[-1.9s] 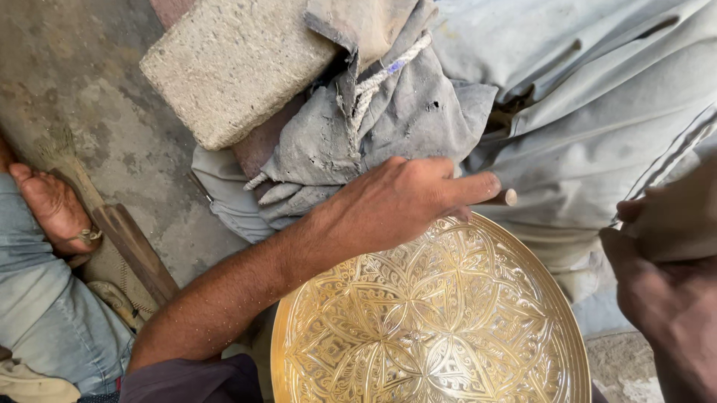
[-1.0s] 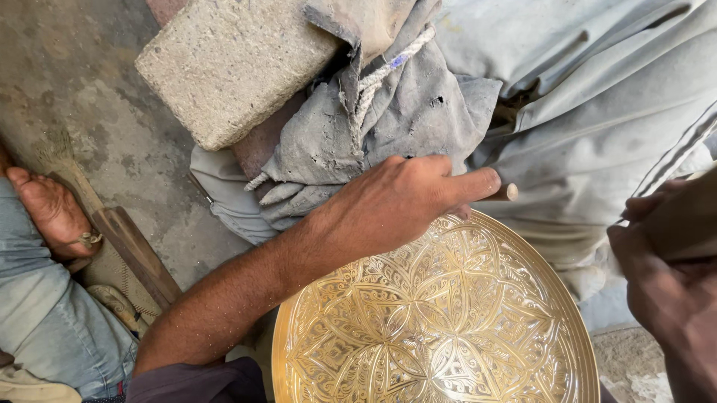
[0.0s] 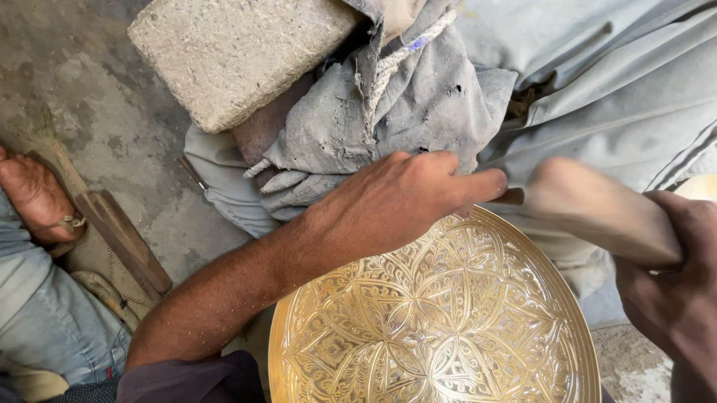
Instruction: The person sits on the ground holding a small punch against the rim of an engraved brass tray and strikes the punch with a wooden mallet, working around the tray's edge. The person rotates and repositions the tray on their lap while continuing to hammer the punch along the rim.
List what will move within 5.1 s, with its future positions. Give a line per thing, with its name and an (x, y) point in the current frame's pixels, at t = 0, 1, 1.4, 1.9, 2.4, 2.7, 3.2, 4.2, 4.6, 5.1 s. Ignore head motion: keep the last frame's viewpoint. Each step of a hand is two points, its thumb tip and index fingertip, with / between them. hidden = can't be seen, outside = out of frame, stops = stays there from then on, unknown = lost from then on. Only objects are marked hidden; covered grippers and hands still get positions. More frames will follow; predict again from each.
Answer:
small metal punch: (509, 197) (452, 155) (456, 163) (442, 172) (443, 170) (435, 172) (433, 177) (426, 175) (426, 177) (421, 169)
wooden mallet: (605, 213) (637, 120) (655, 127) (566, 169) (666, 149) (556, 172) (551, 169) (600, 114) (622, 110) (522, 172)
left hand: (458, 207)/(490, 183) (442, 188)/(455, 142) (439, 186)/(451, 156) (431, 194)/(444, 160) (428, 196)/(440, 159) (428, 194)/(438, 155) (426, 195)/(447, 158) (422, 199)/(429, 157) stops
right hand: (602, 247)/(628, 221) (573, 233)/(575, 197) (614, 206)/(639, 149) (611, 195)/(633, 147) (628, 178)/(635, 136) (634, 174)/(630, 125) (636, 177)/(627, 142) (596, 176)/(574, 132) (614, 178)/(584, 126) (607, 203)/(596, 163)

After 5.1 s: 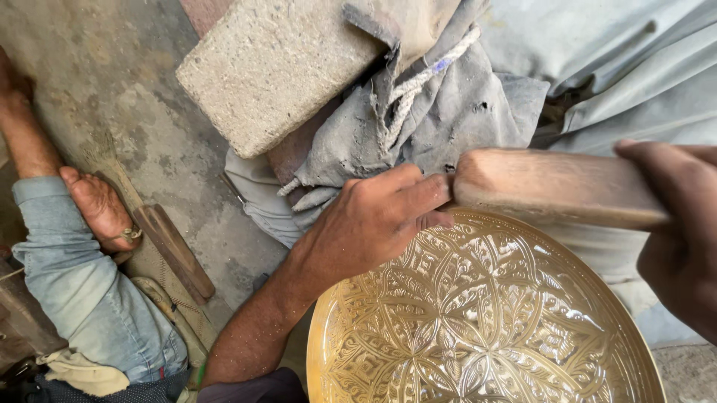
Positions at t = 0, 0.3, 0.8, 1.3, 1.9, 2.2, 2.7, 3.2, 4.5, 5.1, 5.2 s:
engraved brass tray: (479, 334) (479, 334) (479, 334) (479, 334) (479, 334) (479, 334) (479, 334) (468, 345) stops
small metal punch: (450, 193) (453, 199) (478, 218) (488, 222) (485, 223) (482, 224) (453, 233) outside (561, 217) (568, 226) (570, 227)
wooden mallet: (562, 188) (629, 180) (672, 189) (665, 229) (664, 238) (587, 229) (605, 230) (659, 175) outside outside outside
left hand: (447, 222)/(455, 183) (447, 220)/(451, 183) (451, 227)/(483, 198) (454, 231)/(486, 210) (457, 235)/(486, 211) (450, 226)/(491, 211) (443, 232)/(462, 215) outside/(246, 402) (533, 221)/(575, 198) (528, 219)/(584, 210) (522, 217)/(583, 212)
right hand: (663, 222)/(649, 179) (649, 229)/(647, 197) (646, 232)/(660, 219) (632, 256)/(646, 256) (639, 266)/(641, 247) (640, 266)/(638, 234) (630, 259)/(640, 230) (598, 272)/(599, 235) (683, 248)/(700, 211) (676, 249)/(694, 212) (678, 250)/(695, 213)

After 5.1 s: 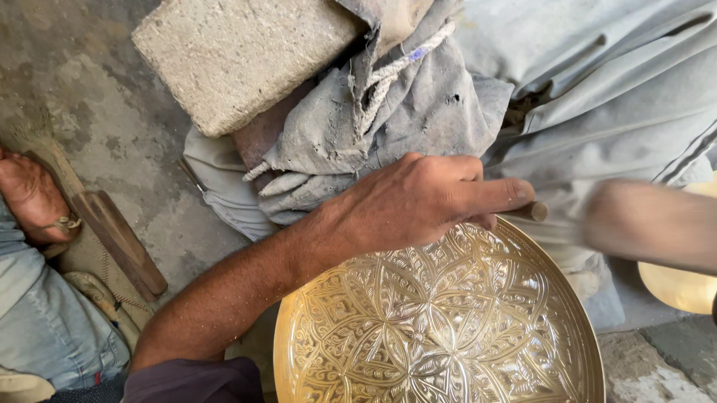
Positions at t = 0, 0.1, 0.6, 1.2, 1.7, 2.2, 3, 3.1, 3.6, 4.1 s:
small metal punch: (525, 212) (527, 213) (529, 211) (526, 211) (526, 208) (519, 213) (512, 210) (512, 214) (505, 206) (505, 198)
wooden mallet: (652, 224) (651, 224) (647, 224) (641, 225) (687, 236) (682, 237) (609, 234) (680, 252) (598, 226) (658, 226)
left hand: (490, 206)/(540, 195) (484, 204)/(539, 198) (478, 202)/(530, 191) (490, 211)/(535, 196) (489, 215)/(529, 194) (486, 219)/(514, 199) (474, 209)/(503, 196) (475, 208)/(505, 196) (470, 209)/(506, 188) (462, 207)/(493, 187)
right hand: (611, 240)/(627, 207) (613, 240)/(628, 208) (633, 244)/(647, 212) (642, 244)/(654, 213) (645, 246)/(656, 216) (645, 253)/(654, 223) (650, 249)/(660, 217) (643, 250)/(653, 218) (640, 243)/(657, 223) (619, 247)/(635, 246)

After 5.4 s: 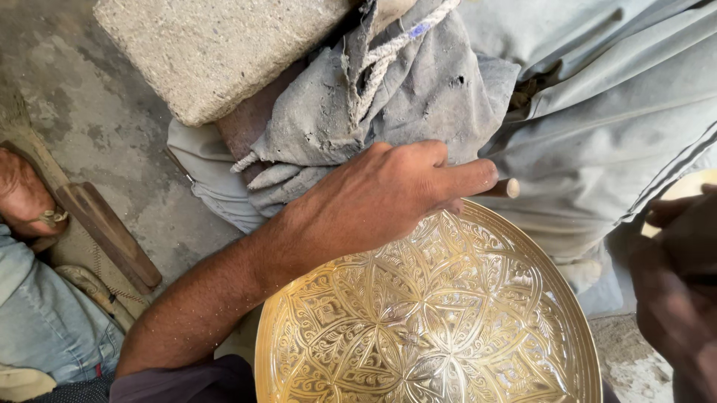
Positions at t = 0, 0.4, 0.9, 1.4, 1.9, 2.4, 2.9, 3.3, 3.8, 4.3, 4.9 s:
small metal punch: (501, 189) (499, 190) (491, 189) (460, 188) (441, 191) (452, 185) (452, 190) (453, 191) (452, 195) (447, 199) (434, 192)
wooden mallet: (690, 237) (687, 228) (673, 219) (643, 161) (558, 182) (561, 187) (564, 192) (560, 198) (610, 187) (549, 200) (626, 138)
left hand: (460, 200)/(486, 178) (454, 198)/(484, 176) (448, 192)/(489, 173) (443, 206)/(467, 173) (430, 212)/(454, 181) (429, 210)/(450, 180) (422, 213)/(447, 180) (420, 213)/(444, 180) (419, 212)/(443, 180) (418, 201)/(443, 179) (409, 213)/(433, 180)
right hand: (629, 248)/(647, 215) (625, 245)/(643, 212) (612, 237)/(629, 204) (604, 238)/(620, 206) (589, 229)/(604, 196) (586, 224)/(599, 190) (584, 225)/(598, 191) (577, 227)/(591, 194) (573, 235)/(587, 203) (576, 239)/(583, 211) (601, 226)/(608, 206)

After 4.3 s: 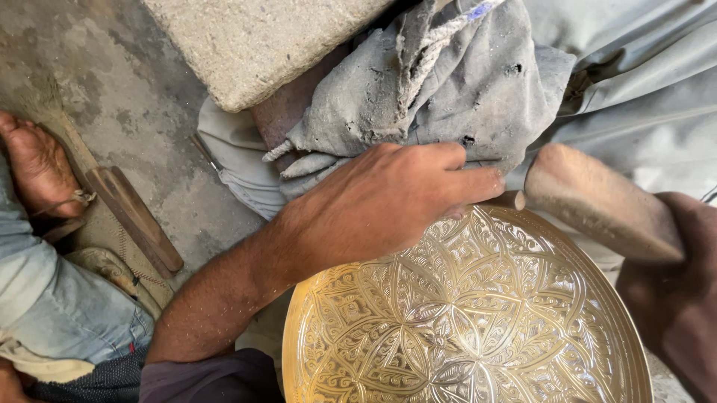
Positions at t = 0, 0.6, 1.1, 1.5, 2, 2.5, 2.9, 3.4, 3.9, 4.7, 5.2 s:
small metal punch: (507, 199) (491, 190) (508, 181) (506, 193) (511, 191) (504, 191) (500, 189) (496, 190) (481, 184) (473, 176) (469, 181)
wooden mallet: (605, 204) (698, 138) (704, 142) (620, 196) (661, 184) (714, 204) (644, 193) (713, 205) outside (624, 171) (621, 175)
left hand: (474, 201)/(503, 177) (460, 213)/(490, 178) (484, 206)/(512, 162) (484, 199)/(516, 175) (477, 188)/(506, 169) (469, 199)/(504, 171) (466, 201)/(496, 169) (461, 200)/(494, 173) (449, 212)/(479, 173) (441, 207)/(468, 166) (440, 205)/(461, 168)
right hand: (636, 248)/(646, 217) (661, 234)/(671, 213) (667, 225)/(678, 208) (668, 221)/(678, 207) (667, 223)/(678, 214) (665, 219)/(677, 214) (665, 222)/(674, 220) (669, 229)/(677, 217) (679, 219)/(689, 211) (672, 207)/(682, 203) (659, 212)/(671, 207)

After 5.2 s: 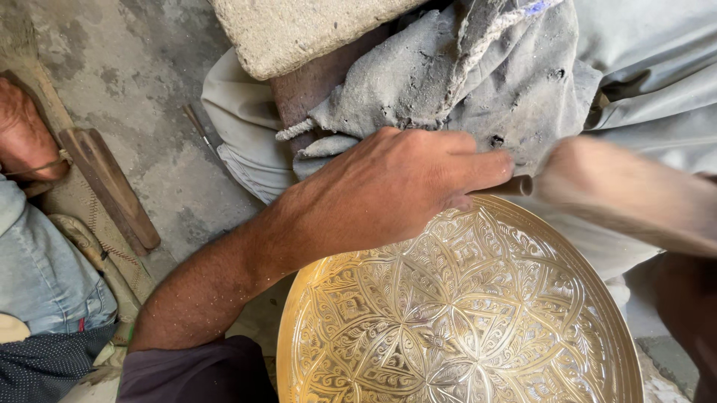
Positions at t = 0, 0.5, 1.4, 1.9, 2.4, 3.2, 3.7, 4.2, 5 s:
engraved brass tray: (457, 321) (457, 321) (420, 335) (408, 324) stops
small metal punch: (512, 187) (516, 190) (289, 197) (385, 186) (396, 189) (381, 184) (376, 185) (375, 190) (365, 186)
wooden mallet: (630, 196) (691, 192) (641, 207) (661, 213) (641, 178) (527, 185) (598, 174) (541, 155) (605, 186)
left hand: (477, 208)/(505, 173) (476, 200)/(512, 177) (326, 227)/(305, 193) (367, 212)/(374, 172) (370, 200)/(383, 170) (357, 200)/(369, 173) (353, 203)/(362, 173) (343, 204)/(361, 177) (335, 207)/(350, 175)
right hand: (663, 234)/(673, 231) (648, 235)/(658, 230) (553, 302)/(563, 278) (607, 229)/(626, 201) (602, 211)/(613, 185) (588, 202)/(571, 158) (576, 219)/(568, 165) (582, 209)/(579, 175) (581, 214)/(566, 163)

